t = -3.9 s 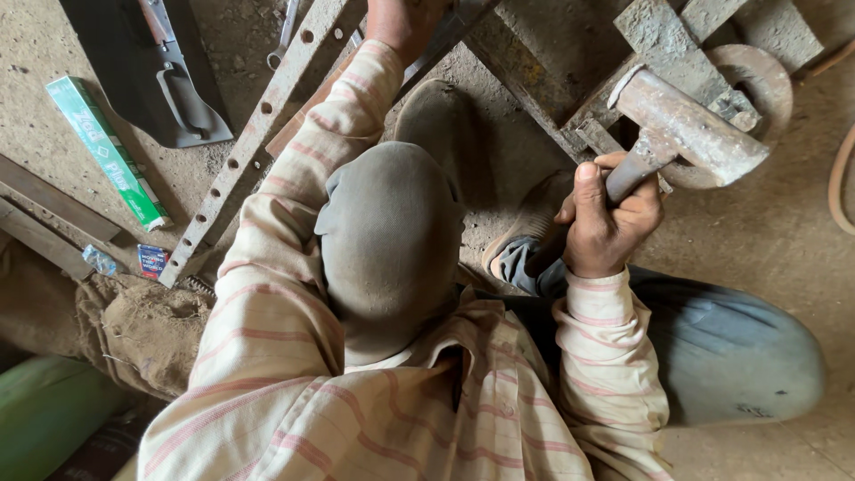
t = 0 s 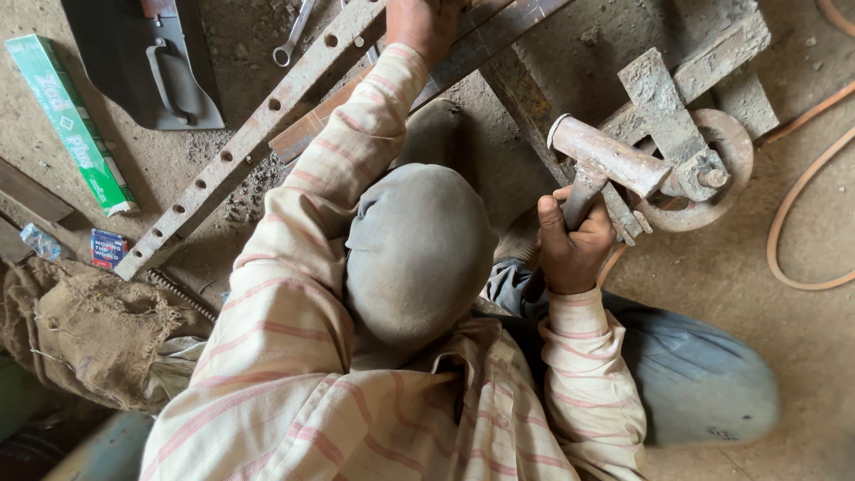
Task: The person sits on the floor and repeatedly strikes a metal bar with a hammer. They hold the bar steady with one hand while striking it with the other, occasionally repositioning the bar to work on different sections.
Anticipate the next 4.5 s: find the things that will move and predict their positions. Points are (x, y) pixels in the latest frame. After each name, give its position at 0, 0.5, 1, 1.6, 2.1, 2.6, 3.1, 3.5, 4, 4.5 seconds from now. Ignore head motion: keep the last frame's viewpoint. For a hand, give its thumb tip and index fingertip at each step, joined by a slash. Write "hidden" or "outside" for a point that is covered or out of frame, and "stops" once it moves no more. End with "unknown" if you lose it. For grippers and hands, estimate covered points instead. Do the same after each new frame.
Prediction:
heavy metal hammer: (594, 171) (577, 172) (681, 242) outside outside (763, 192) (696, 289) (657, 239) (620, 214) (605, 217)
small steel punch: hidden hidden outside (305, 44) (323, 58) (345, 76) (373, 97) (409, 84) hidden hidden
left hand: outside outside (486, 8)/outside (323, 59)/(333, 60) (114, 324)/(146, 328) (343, 107)/(356, 80) (355, 101)/(385, 66) (380, 77)/(395, 66) (401, 34)/(405, 34) (398, 37)/(393, 40)

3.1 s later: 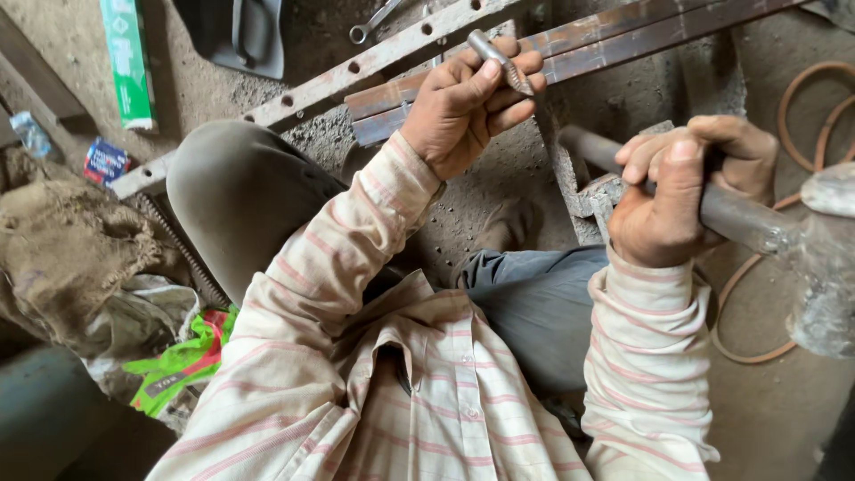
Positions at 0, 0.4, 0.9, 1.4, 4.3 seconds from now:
heavy metal hammer: (775, 234) (706, 227) (662, 215) (647, 218) (676, 193)
left hand: (490, 59)/(516, 42) (487, 58)/(500, 54) (484, 40)/(485, 42) (475, 44)/(469, 45) unknown
right hand: (688, 145)/(696, 139) (635, 172)/(645, 167) (599, 184)/(605, 185) (588, 187)/(590, 187) (620, 184)/(618, 192)

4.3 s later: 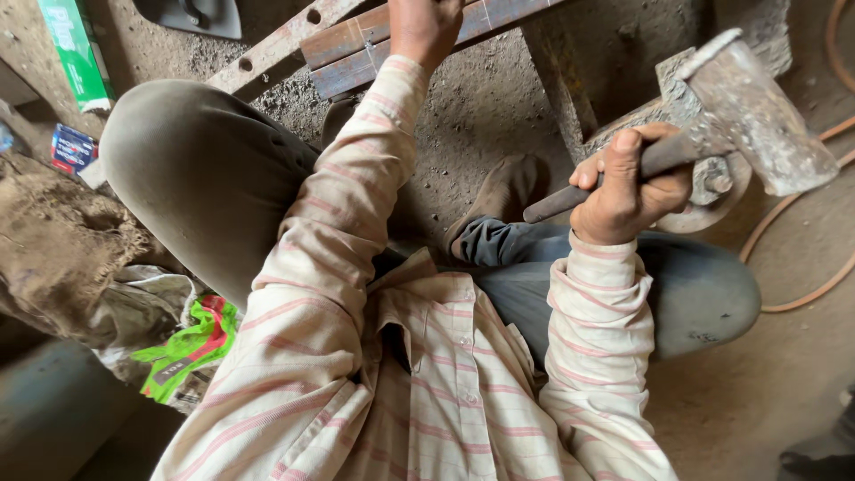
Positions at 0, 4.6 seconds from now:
heavy metal hammer: (701, 140) (618, 111)
right hand: (630, 133)/(628, 143) (550, 130)/(561, 137)

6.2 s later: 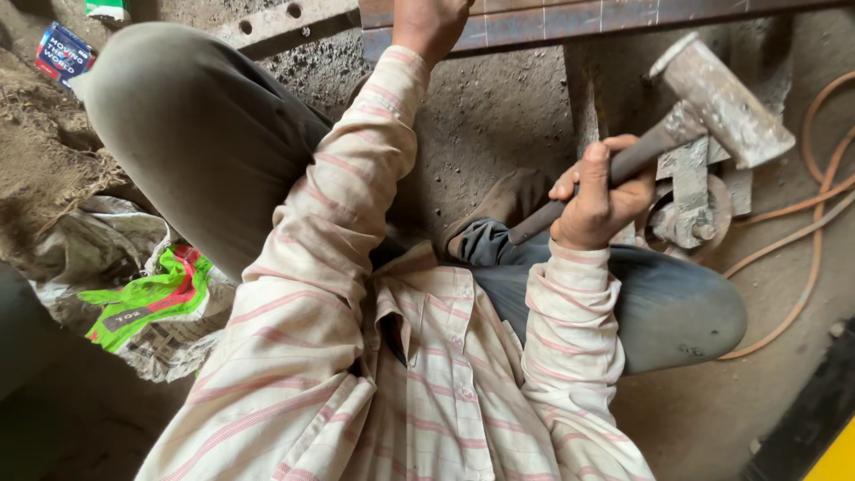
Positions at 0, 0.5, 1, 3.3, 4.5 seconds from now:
heavy metal hammer: (675, 130) (654, 128) (631, 126) (695, 206) (643, 180)
right hand: (603, 146)/(608, 148) (583, 147)/(588, 151) (567, 149)/(577, 150) (617, 178)/(614, 175) (570, 155)/(573, 167)

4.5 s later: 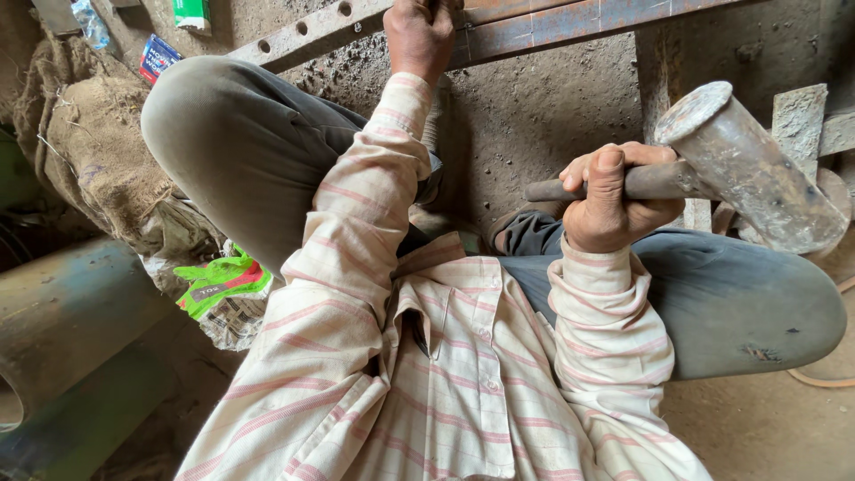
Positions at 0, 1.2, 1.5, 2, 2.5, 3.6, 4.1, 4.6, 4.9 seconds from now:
heavy metal hammer: (695, 178) (578, 28) outside (670, 107) (646, 108) (609, 104) (592, 104) (578, 104) (576, 104)
left hand: outside/(439, 6) (471, 9)/outside (466, 1)/outside outside (441, 10)/(444, 12) (447, 15)/(447, 17) stops

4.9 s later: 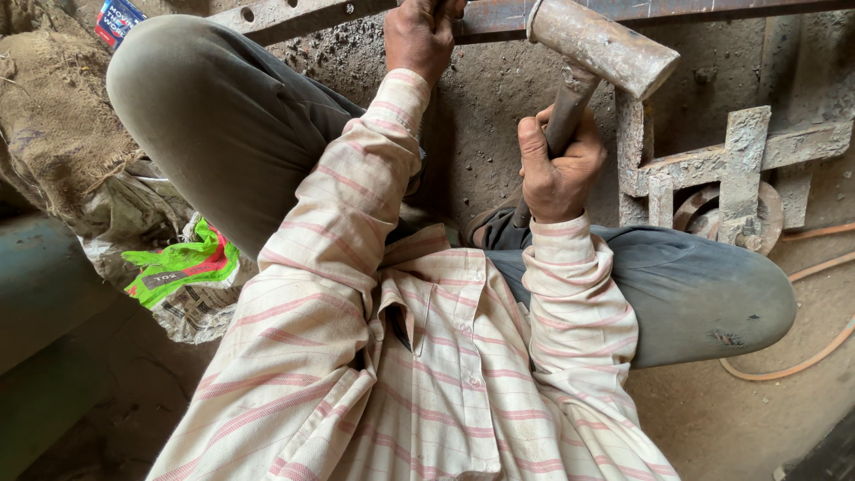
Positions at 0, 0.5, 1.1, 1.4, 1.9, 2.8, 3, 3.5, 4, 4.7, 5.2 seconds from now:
heavy metal hammer: (578, 83) (561, 65) (522, 16) (840, 206) outside outside outside outside outside outside outside
pair of rusty chalk-marked steel bars: (518, 16) (518, 16) (518, 16) (518, 16) (518, 16) outside outside outside outside outside (512, 7)
right hand: (527, 121)/(541, 127) (526, 118)/(543, 106) (504, 72)/(529, 73) (769, 171)/(778, 174) outside outside outside outside outside outside outside

